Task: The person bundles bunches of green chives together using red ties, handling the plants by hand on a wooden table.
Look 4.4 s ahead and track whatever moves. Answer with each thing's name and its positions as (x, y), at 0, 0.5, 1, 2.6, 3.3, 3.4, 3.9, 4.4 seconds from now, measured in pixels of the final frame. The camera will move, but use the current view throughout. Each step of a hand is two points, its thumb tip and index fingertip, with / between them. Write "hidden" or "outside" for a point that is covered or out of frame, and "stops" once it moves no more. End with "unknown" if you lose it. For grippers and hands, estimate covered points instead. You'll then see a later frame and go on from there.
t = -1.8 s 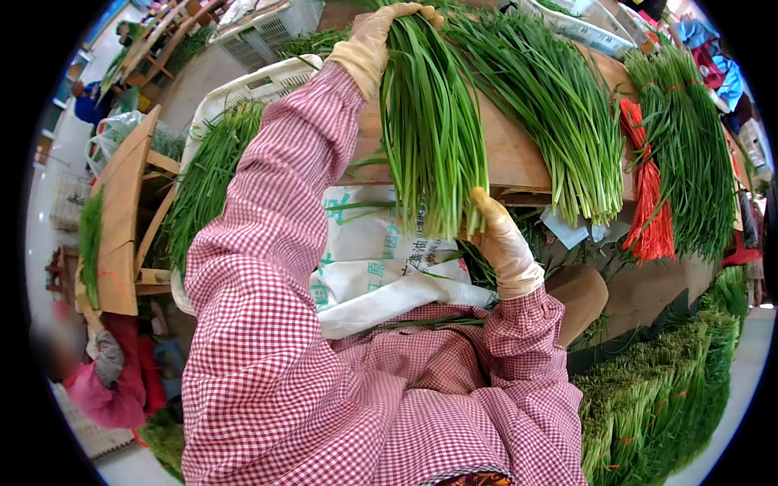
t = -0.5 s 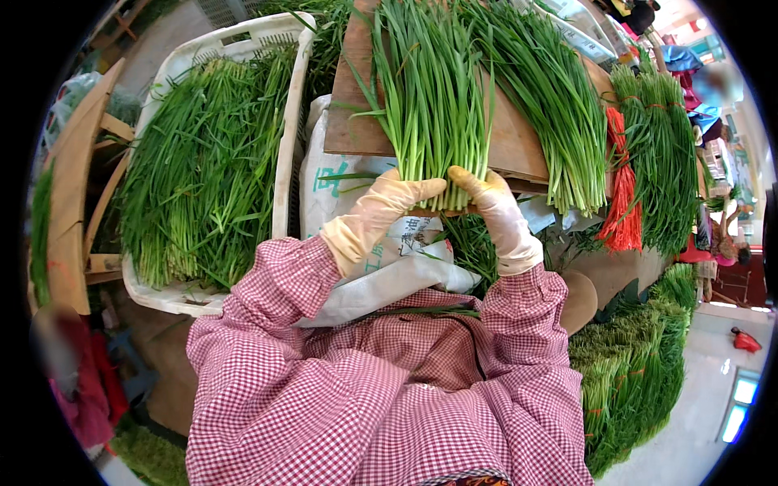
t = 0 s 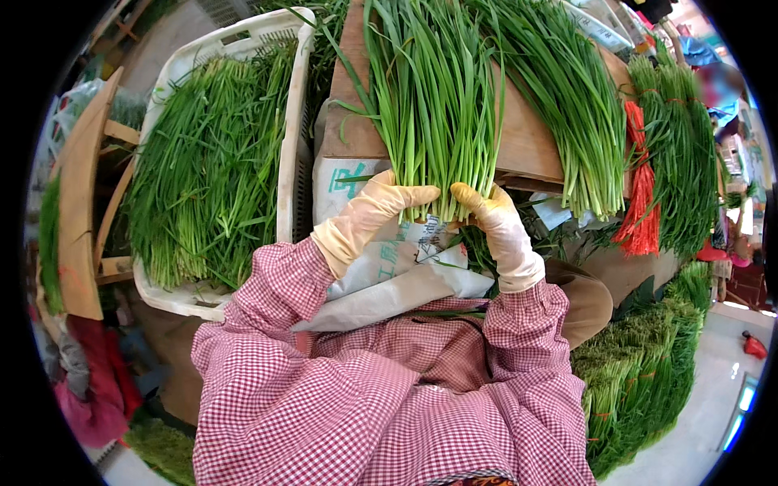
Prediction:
bunch of loose green chives: (435, 112) (440, 118) (438, 109) (459, 106) (451, 117) (448, 114) (447, 105) (444, 98)
left hand: (436, 191)/(442, 175) (438, 195)/(441, 188) (458, 196)/(465, 202) (497, 231)/(506, 214) (448, 202)/(451, 184) (434, 198)/(443, 184) (412, 221)/(415, 212) (402, 102)/(408, 53)
right hand: (462, 186)/(454, 180) (461, 210)/(454, 205) (469, 200)/(435, 211) outside (486, 191)/(494, 177) (505, 190)/(511, 174) (518, 193)/(532, 181) (479, 111)/(492, 77)

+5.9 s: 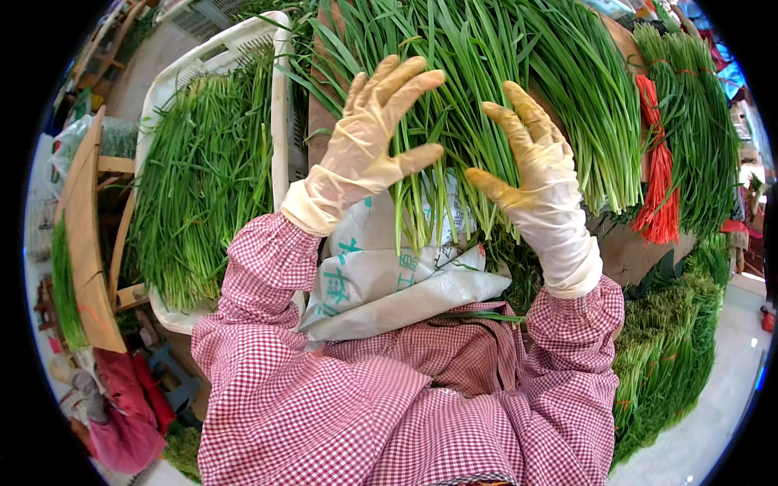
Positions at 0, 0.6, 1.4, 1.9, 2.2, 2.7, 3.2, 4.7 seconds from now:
bunch of loose green chives: (444, 103) (444, 103) (444, 103) (444, 103) (444, 103) (444, 103) (444, 103) (423, 104)
single chive leaf: hidden hidden (423, 162) (419, 159) (422, 174) (437, 200) (467, 337) hidden
left hand: (432, 146)/(441, 79) (406, 107)/(411, 56) (428, 74)/(466, 55) (425, 86)/(458, 57) (430, 91)/(459, 61) (428, 94)/(457, 63) (430, 91)/(458, 62) (417, 188)/(429, 186)
right hand: (474, 172)/(486, 103) (491, 157)/(496, 110) (450, 163)/(444, 139) (436, 158)/(426, 134) (448, 180)/(446, 160) (459, 220)/(468, 216) (525, 416)/(515, 414) (437, 201)/(450, 187)

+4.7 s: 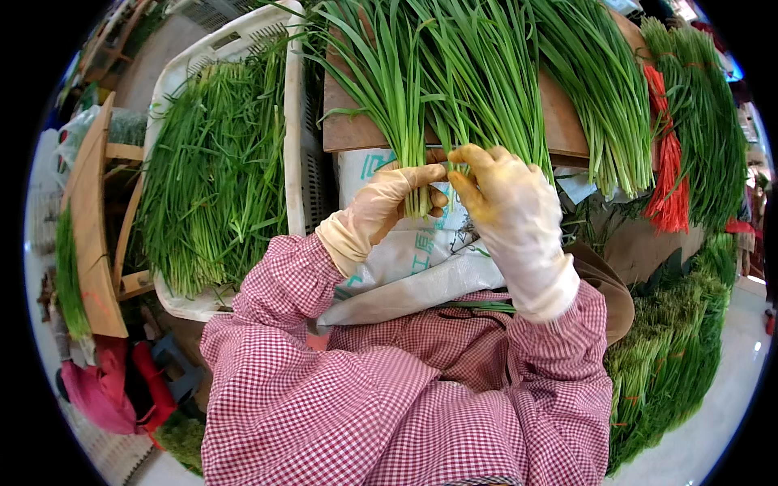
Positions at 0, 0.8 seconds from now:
left hand: (433, 166)/(444, 166) (437, 160)/(457, 157)
right hand: (454, 177)/(466, 165) (425, 235)/(425, 224)

